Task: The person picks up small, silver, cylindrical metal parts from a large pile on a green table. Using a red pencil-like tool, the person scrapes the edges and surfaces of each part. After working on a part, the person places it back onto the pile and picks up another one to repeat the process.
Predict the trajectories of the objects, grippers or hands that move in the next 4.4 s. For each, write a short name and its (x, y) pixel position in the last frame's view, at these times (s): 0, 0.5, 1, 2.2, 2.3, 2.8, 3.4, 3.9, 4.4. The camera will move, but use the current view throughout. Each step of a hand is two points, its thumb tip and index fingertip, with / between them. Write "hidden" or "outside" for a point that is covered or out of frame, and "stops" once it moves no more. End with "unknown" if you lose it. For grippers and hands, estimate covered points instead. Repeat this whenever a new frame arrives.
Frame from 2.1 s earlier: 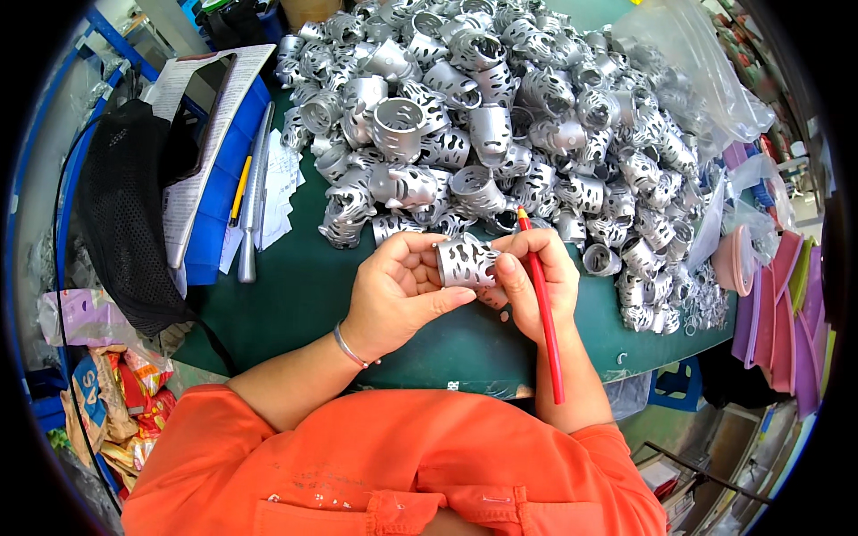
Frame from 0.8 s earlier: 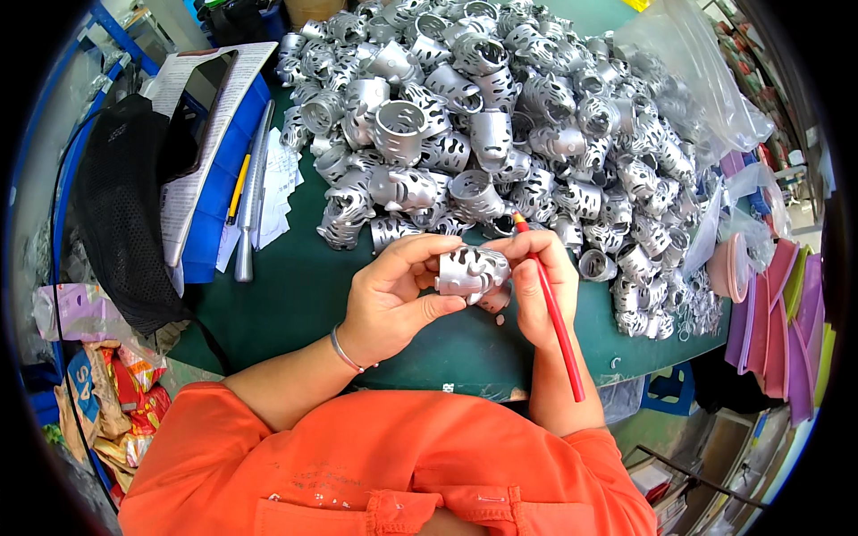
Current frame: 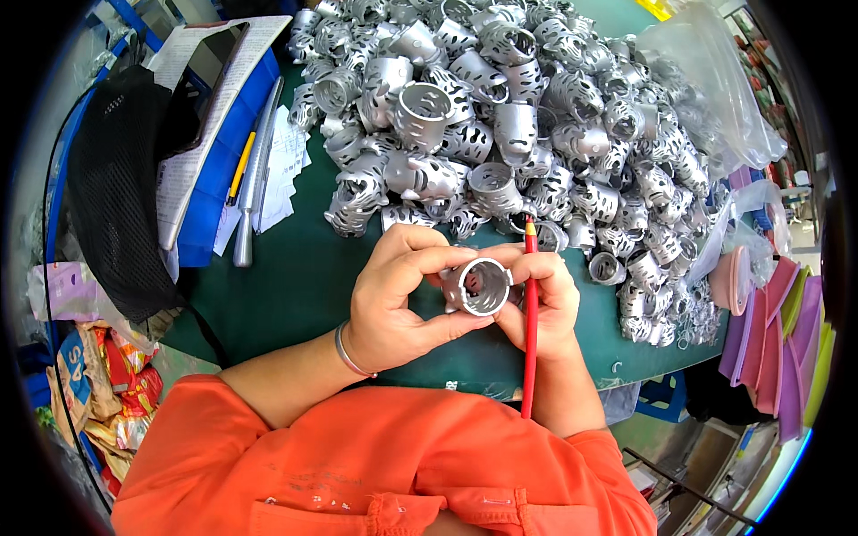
red pencil-like tool: (531, 316) (528, 314) (502, 317) (583, 330) (590, 328) (515, 314) (516, 319) (520, 310) (528, 310)
short silver perforated cylinder: (477, 285) (483, 299) (477, 289) (468, 287) (467, 287) (467, 268) (462, 266) (472, 265) (482, 271)
left hand: (477, 319)/(469, 256) (476, 321)/(485, 272) (481, 318)/(469, 258) (474, 306)/(468, 272) (472, 308)/(465, 270) (465, 298)/(453, 234) (468, 293)/(449, 239) (468, 292)/(464, 240) (470, 302)/(475, 238)
right hand: (479, 299)/(509, 280) (475, 292)/(508, 276) (467, 296)/(490, 257) (497, 285)/(516, 301) (509, 280)/(526, 297) (457, 313)/(500, 280) (462, 319)/(496, 279) (466, 306)/(507, 268) (484, 288)/(523, 280)

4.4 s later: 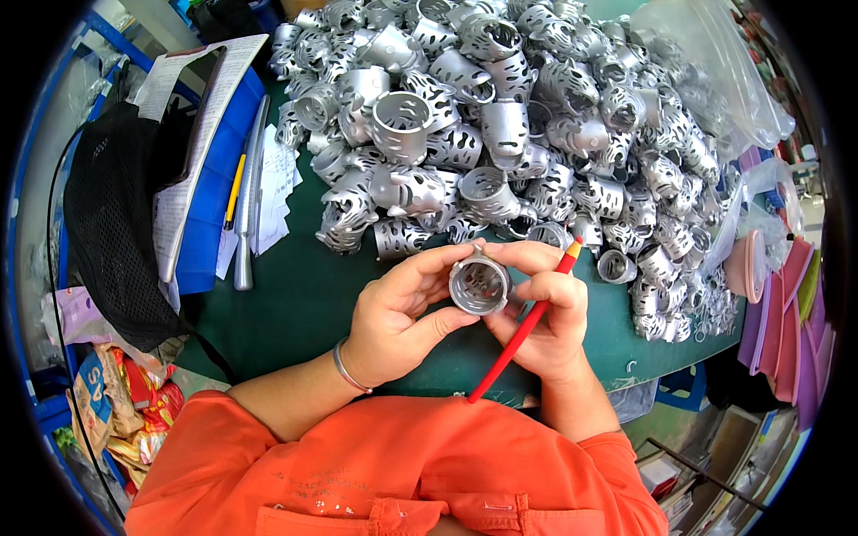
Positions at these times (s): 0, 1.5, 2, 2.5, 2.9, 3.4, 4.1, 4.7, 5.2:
red pencil-like tool: (528, 322) (561, 337) (557, 360) (560, 340) stops
long silver perforated cylinder: hidden (487, 290) (503, 299) (494, 279) (493, 280) (492, 282) (498, 293) stops
left hand: (468, 315)/(470, 249) (441, 285)/(442, 267) (482, 323)/(480, 256) (474, 313)/(467, 245) (466, 297)/(469, 254) (463, 291)/(464, 249) (477, 325)/(477, 256) (478, 336)/(478, 261) (477, 325)/(476, 253)
right hand: (483, 298)/(521, 291) (528, 316)/(567, 287) (511, 335)/(558, 311) (520, 314)/(558, 284) (529, 310)/(552, 286) (519, 318)/(557, 290) (525, 327)/(572, 301) (529, 317)/(565, 284) (524, 321)/(573, 295)

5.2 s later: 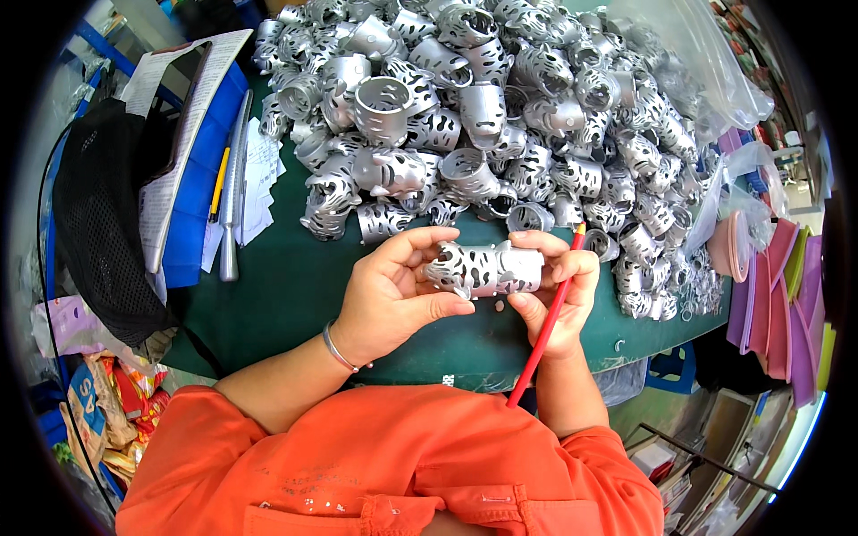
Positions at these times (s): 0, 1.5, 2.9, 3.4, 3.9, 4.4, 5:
red pencil-like tool: (550, 318) (549, 362) (506, 316) (501, 319) (529, 326) (543, 334) (559, 319)
long silver perforated cylinder: (484, 269) (495, 310) (472, 276) (476, 296) (477, 274) (486, 294) (490, 289)
left hand: (463, 304)/(459, 233) (461, 301)/(485, 243) (460, 317)/(434, 216) (467, 338)/(458, 249) (451, 299)/(444, 230) (439, 252)/(465, 257) (444, 255)/(470, 313)
right hand: (510, 298)/(557, 271) (474, 362)/(568, 340) (474, 295)/(516, 275) (466, 299)/(507, 281) (478, 303)/(541, 287) (484, 333)/(553, 289) (529, 278)/(540, 260)

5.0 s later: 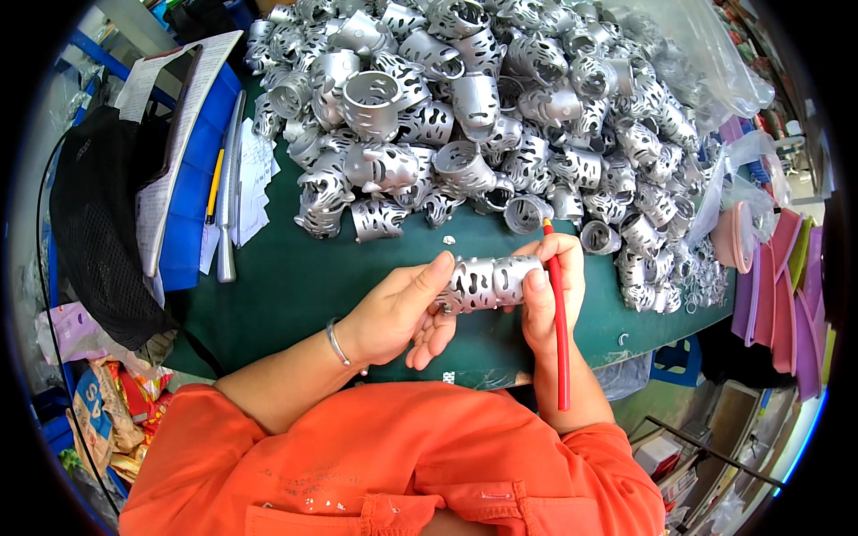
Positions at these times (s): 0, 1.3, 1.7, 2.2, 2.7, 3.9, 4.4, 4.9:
red pencil-like tool: (559, 314) (641, 371) (541, 257) (530, 296) (538, 290) (526, 291) (527, 294) (529, 302)
short silver perforated cylinder: (527, 214) (527, 214) (542, 223) (464, 251) (460, 250) (452, 252) (462, 246) (474, 261)
left hand: (440, 250)/(469, 309) (393, 226)/(417, 271) (441, 262)/(437, 255) (453, 288)/(449, 229) (445, 274)/(445, 226) (450, 282)/(438, 221) (450, 273)/(445, 215) (452, 280)/(477, 259)
right hand: (527, 273)/(539, 253) (654, 325)/(661, 342) (523, 236)/(558, 218) (476, 282)/(520, 244) (493, 269)/(520, 239) (473, 285)/(516, 244) (470, 281)/(528, 247) (468, 296)/(529, 259)

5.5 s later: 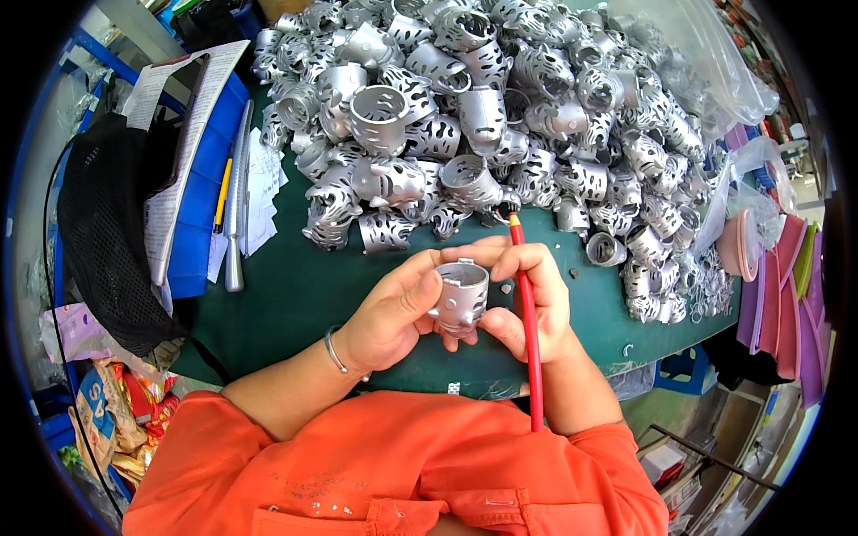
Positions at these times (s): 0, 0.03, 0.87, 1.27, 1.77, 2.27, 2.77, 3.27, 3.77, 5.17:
red pencil-like tool: (530, 322) (528, 322) (581, 323) (578, 325) (560, 333) (577, 323) (587, 320) (571, 341) (559, 313) (534, 313)
short silver perforated cylinder: (459, 296) (459, 297) (437, 289) (440, 295) (444, 301) (444, 302) (448, 312) (449, 312) (440, 300) (471, 296)
left hand: (425, 269)/(468, 269) (424, 266)/(466, 269) (442, 305)/(442, 269) (449, 321)/(450, 282) (452, 322)/(448, 284) (450, 324)/(447, 286) (457, 324)/(455, 289) (456, 323)/(455, 289) (455, 327)/(449, 285) (469, 349)/(480, 312)
right hand: (477, 321)/(504, 271) (476, 322)/(502, 274) (517, 288)/(534, 296) (508, 284)/(529, 297) (480, 288)/(503, 307) (495, 289)/(516, 306) (513, 288)/(532, 304) (483, 302)/(505, 316) (499, 318)/(515, 274) (463, 322)/(515, 280)

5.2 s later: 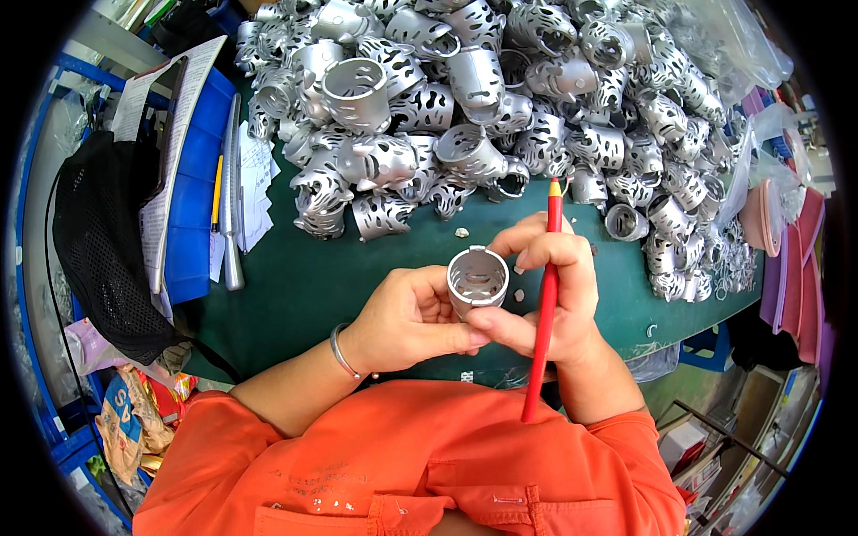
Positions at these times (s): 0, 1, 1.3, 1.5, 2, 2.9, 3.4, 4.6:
red pencil-like tool: (547, 300) (530, 317) (546, 319) (539, 300) (552, 292) (604, 292) (765, 46) (535, 286)
short silver perforated cylinder: (477, 281) (464, 306) (478, 297) (471, 270) (468, 264) (546, 217) hidden hidden
left hand: (479, 340)/(490, 298) (476, 310)/(488, 259) (457, 300)/(471, 234) (440, 283)/(441, 221) (462, 297)/(449, 252) (442, 274)/(427, 220) (445, 272)/(438, 231) (450, 268)/(439, 200)
right hand: (470, 311)/(525, 263) (456, 327)/(506, 310) (469, 319)/(514, 308) (474, 300)/(520, 276) (499, 269)/(508, 243) (538, 255)/(607, 245) unknown

